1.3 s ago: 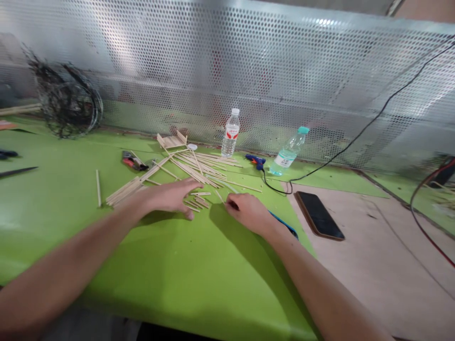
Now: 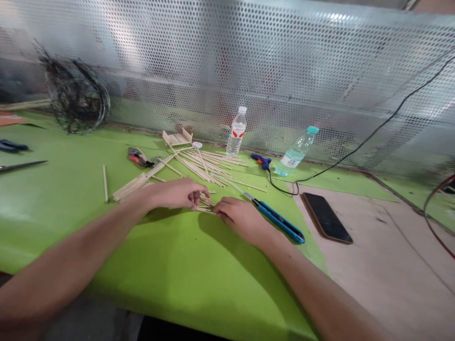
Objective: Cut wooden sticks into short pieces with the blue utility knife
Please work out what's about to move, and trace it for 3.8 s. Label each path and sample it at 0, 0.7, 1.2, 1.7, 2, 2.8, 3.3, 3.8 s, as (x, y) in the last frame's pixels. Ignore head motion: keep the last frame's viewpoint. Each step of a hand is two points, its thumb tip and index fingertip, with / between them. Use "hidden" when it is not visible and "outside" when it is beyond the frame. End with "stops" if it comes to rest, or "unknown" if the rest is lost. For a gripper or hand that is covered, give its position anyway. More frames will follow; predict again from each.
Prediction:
blue utility knife: (274, 217) (274, 217) (274, 217) (274, 216) (274, 213) (264, 202) stops
left hand: (193, 206)/(208, 199) (201, 205)/(205, 205) (192, 212)/(187, 216) (194, 211)/(190, 215) (195, 211)/(191, 213) (197, 211)/(196, 212) (197, 210)/(199, 212) (206, 208)/(209, 209)
right hand: (223, 213)/(216, 216) (254, 191)/(244, 190) (269, 210)/(272, 205) (268, 216)/(267, 210) (263, 212)/(267, 207) (252, 199)/(253, 199) stops

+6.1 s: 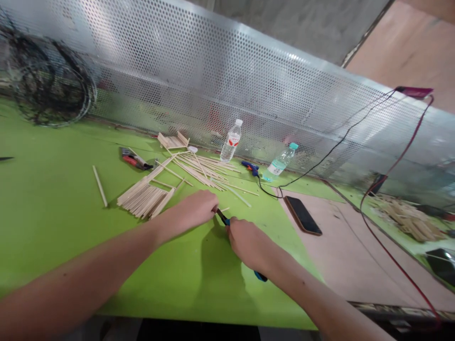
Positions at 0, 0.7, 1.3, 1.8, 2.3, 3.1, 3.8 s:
blue utility knife: (238, 240) (235, 240) (241, 249) (235, 243) (247, 243) (238, 208) (235, 208)
left hand: (214, 212)/(213, 219) (211, 209)/(206, 215) (209, 205)/(203, 212) (211, 217)/(210, 220) (211, 215)/(208, 219) (206, 214)/(205, 219) (206, 219)/(208, 220)
right hand: (234, 233)/(233, 240) (238, 241)/(230, 228) (240, 247)/(235, 237) (224, 248)/(228, 238) (235, 228)/(240, 238) (239, 214)/(237, 209) (237, 212)/(231, 207)

